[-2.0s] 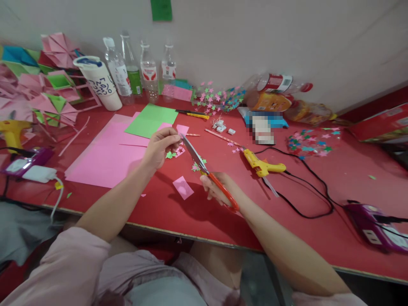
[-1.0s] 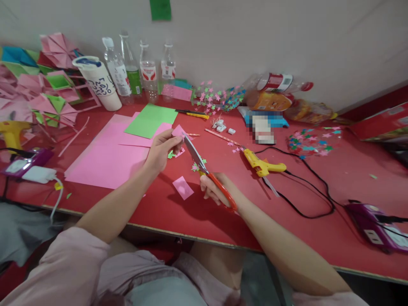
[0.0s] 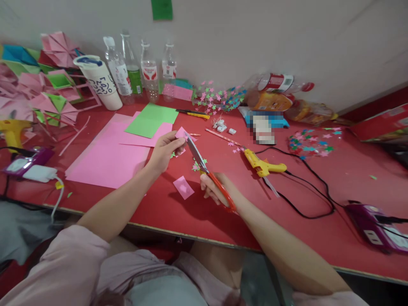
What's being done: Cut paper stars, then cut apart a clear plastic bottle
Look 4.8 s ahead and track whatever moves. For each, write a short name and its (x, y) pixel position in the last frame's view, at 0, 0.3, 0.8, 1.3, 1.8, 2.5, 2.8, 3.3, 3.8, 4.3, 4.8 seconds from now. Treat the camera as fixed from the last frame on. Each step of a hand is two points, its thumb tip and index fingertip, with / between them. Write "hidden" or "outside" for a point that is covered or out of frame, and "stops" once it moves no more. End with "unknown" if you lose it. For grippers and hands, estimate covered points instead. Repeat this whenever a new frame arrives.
left hand: (186, 139)/(184, 144) (185, 139)/(183, 145) (183, 138)/(179, 145) (184, 136)/(179, 144) (179, 133)/(177, 137) (181, 134)/(176, 139) (180, 136)/(177, 139) (181, 137)/(178, 140) (182, 136)/(178, 140) (180, 137)/(177, 141) (180, 137)/(175, 141)

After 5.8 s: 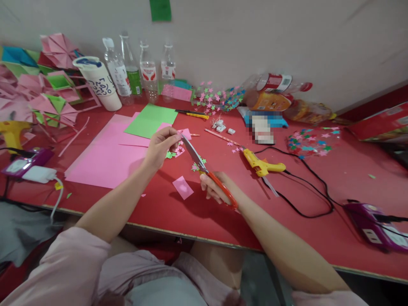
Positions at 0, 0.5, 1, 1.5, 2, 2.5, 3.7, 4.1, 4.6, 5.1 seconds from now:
red-handled scissors: (206, 171) (207, 171) (207, 171) (207, 170) (206, 171) (206, 170) (211, 168) (227, 154) (238, 151) (229, 154)
small pink paper piece: (186, 134) (188, 133) (188, 135) (188, 134) (187, 133) (187, 132) (186, 135) (206, 162) (210, 161) (209, 166)
left hand: (180, 136)/(177, 140) (182, 138)/(179, 142) (181, 140)/(177, 143) (182, 138)/(179, 143) (182, 140)/(181, 143) (183, 139)/(181, 143) (184, 141)/(181, 146) (201, 164)/(197, 167) (197, 163)/(193, 167) (200, 157)/(199, 163)
right hand: (196, 174)/(205, 188) (198, 174)/(205, 189) (196, 175)/(207, 189) (199, 171)/(206, 188) (197, 173)/(204, 189) (196, 173)/(205, 188) (198, 169)/(207, 183) (208, 161)/(214, 168) (217, 158)/(223, 166) (212, 162)/(217, 169)

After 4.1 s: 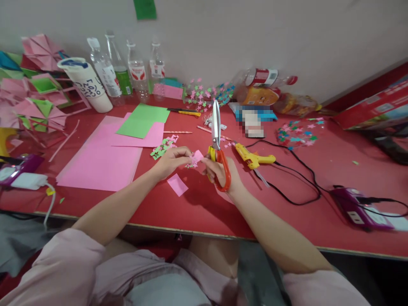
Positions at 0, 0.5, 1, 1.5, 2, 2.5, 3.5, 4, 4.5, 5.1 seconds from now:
red-handled scissors: (217, 148) (227, 145) (220, 149) (215, 151) (215, 152) (209, 156) (209, 158) (201, 163) stops
small pink paper piece: (197, 157) (202, 157) (200, 161) (174, 142) (173, 141) (173, 141) hidden hidden hidden hidden
small pink paper rectangle: (177, 184) (177, 184) (177, 184) (177, 184) (178, 184) (192, 171) (179, 140) (167, 131) stops
left hand: (193, 159)/(189, 163) (190, 160)/(187, 163) (192, 154)/(192, 159) (170, 149)/(174, 150) (173, 182)/(180, 177) (190, 170)/(187, 169) (183, 144)/(179, 144) (173, 129)/(169, 134) stops
right hand: (200, 156)/(206, 163) (208, 153)/(214, 161) (204, 157)/(209, 164) (201, 158)/(207, 165) (200, 157)/(206, 165) (195, 159)/(203, 169) (195, 163)/(206, 172) (189, 170)/(206, 176) (189, 170)/(202, 178) (187, 171)/(199, 181)

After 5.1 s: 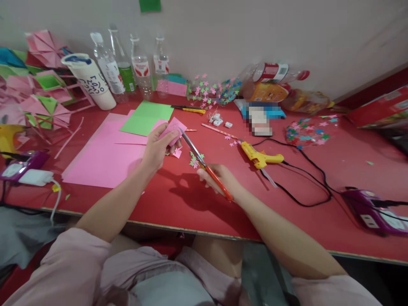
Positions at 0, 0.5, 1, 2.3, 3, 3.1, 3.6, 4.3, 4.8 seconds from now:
small pink paper rectangle: (174, 129) (177, 131) (178, 132) (178, 134) (181, 136) (181, 136) (180, 138) (183, 136) (185, 138)
left hand: (179, 130)/(175, 135) (181, 132)/(176, 137) (181, 134)/(177, 138) (176, 128)/(173, 136) (180, 132)/(172, 142) (179, 132)/(171, 142) (178, 133)/(170, 143) (183, 132)/(176, 144) (185, 133)/(176, 145)

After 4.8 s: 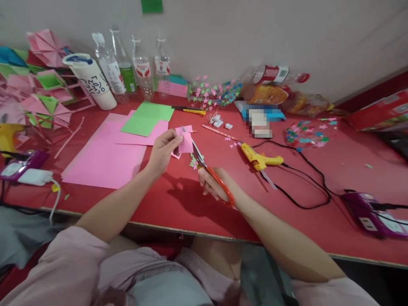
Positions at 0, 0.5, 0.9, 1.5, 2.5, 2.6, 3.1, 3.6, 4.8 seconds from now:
small pink paper rectangle: (185, 139) (180, 139) (180, 133) (170, 134) stops
left hand: (185, 135)/(176, 146) (179, 133)/(172, 141) (182, 133)/(181, 137) (179, 130)/(176, 135) (178, 132)/(172, 138) (176, 132)/(171, 136) (175, 135)/(171, 135) stops

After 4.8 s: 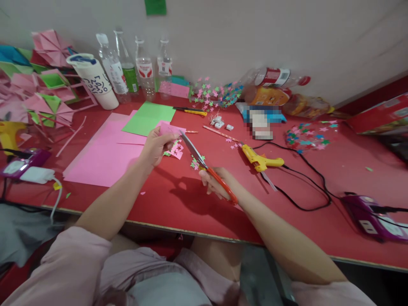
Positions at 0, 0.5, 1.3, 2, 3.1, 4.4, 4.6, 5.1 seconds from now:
small pink paper rectangle: (172, 132) (174, 133) (175, 133) (174, 134) (179, 134) (181, 132) (177, 130) (173, 131)
left hand: (178, 136)/(172, 138) (178, 131)/(176, 138) (181, 131)/(176, 140) (178, 132)/(174, 139) (186, 131)/(182, 144) (185, 137)/(180, 139) (179, 133)/(176, 134) (180, 131)/(178, 138)

